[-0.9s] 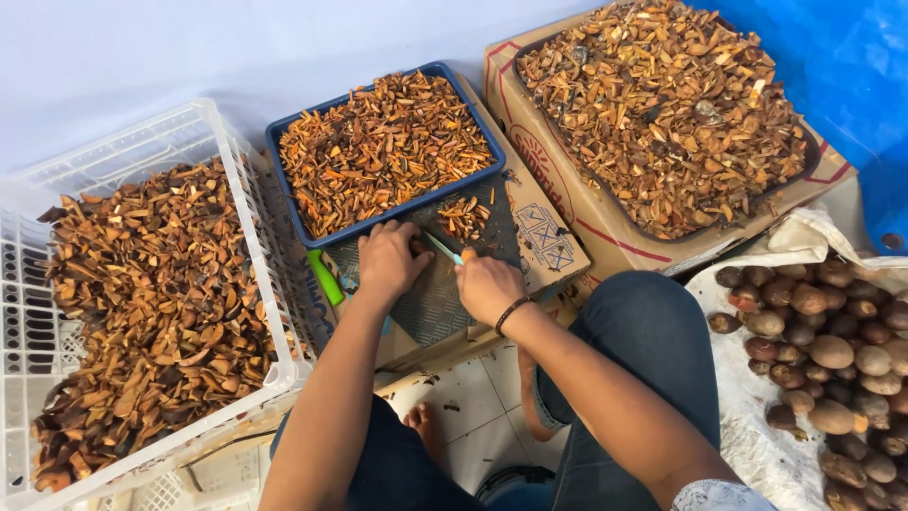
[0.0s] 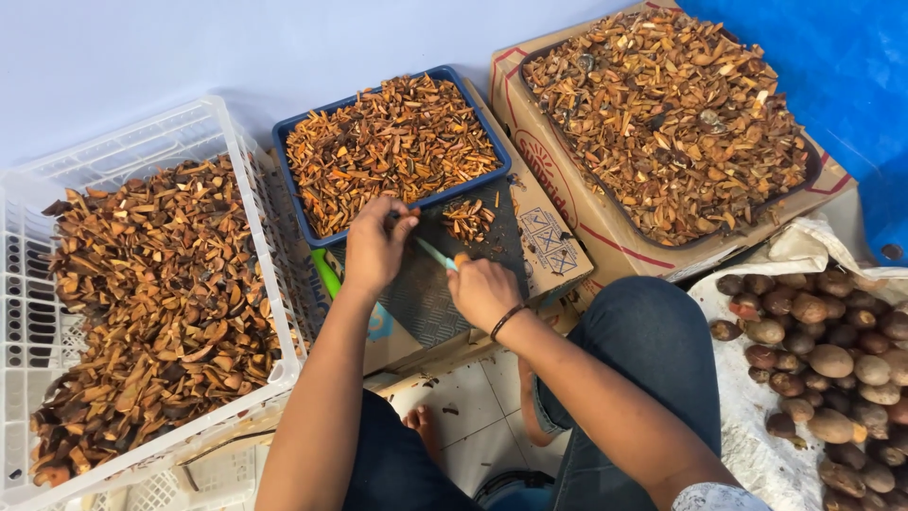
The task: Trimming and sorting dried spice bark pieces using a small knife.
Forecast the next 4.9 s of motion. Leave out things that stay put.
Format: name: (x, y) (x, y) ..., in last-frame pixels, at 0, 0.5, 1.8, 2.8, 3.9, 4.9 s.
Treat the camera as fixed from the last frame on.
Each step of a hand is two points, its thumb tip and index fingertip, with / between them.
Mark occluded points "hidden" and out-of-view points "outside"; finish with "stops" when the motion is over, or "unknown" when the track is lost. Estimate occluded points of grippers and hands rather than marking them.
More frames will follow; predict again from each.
small brown dried bark piece: (410, 214) (420, 231) (424, 249) stops
left hand: (421, 221)/(411, 217) (414, 226)/(419, 218) (425, 257)/(415, 245) stops
right hand: (450, 273)/(469, 284) (451, 268)/(469, 279) (454, 270)/(467, 265) (455, 271)/(465, 259) (459, 279)/(466, 268) (458, 272)/(469, 260)

